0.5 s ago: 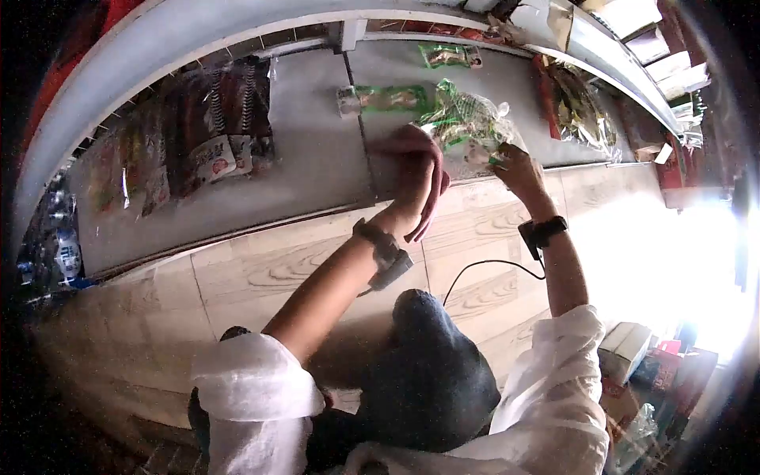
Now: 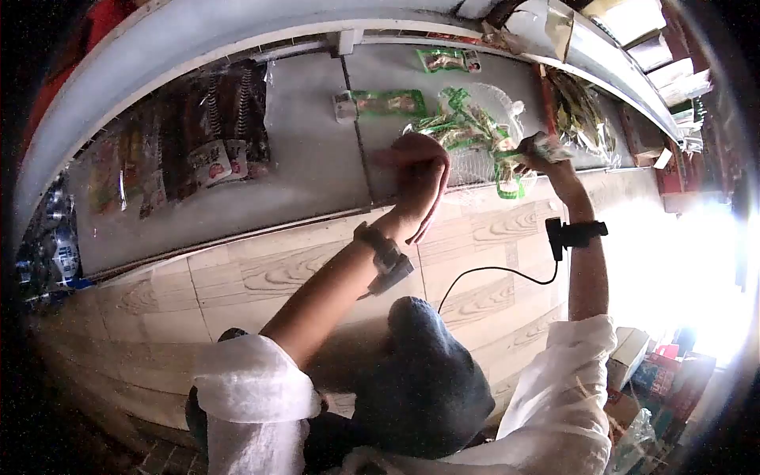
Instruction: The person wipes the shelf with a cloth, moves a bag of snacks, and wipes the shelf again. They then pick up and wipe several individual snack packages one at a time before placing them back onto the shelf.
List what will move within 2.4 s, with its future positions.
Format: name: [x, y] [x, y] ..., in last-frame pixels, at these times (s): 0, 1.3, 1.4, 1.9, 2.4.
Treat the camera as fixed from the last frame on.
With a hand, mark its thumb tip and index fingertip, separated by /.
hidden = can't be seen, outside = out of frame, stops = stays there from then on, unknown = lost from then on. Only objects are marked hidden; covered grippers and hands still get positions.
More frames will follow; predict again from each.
pink cleaning cloth: [423, 160] [220, 87] [218, 91] [209, 121] [227, 113]
green snack packet: [540, 151] [231, 87] [235, 98] [288, 129] [282, 159]
green snack packet: hidden [246, 120] [236, 136] [202, 143] [220, 146]
left hand: [437, 163]/[436, 175] [203, 81]/[218, 75] [202, 83]/[218, 78] [181, 82]/[202, 88] [190, 92]/[199, 87]
right hand: [528, 159]/[528, 141] [266, 69]/[257, 62] [269, 68]/[257, 58] [293, 88]/[291, 96] [275, 77]/[274, 68]

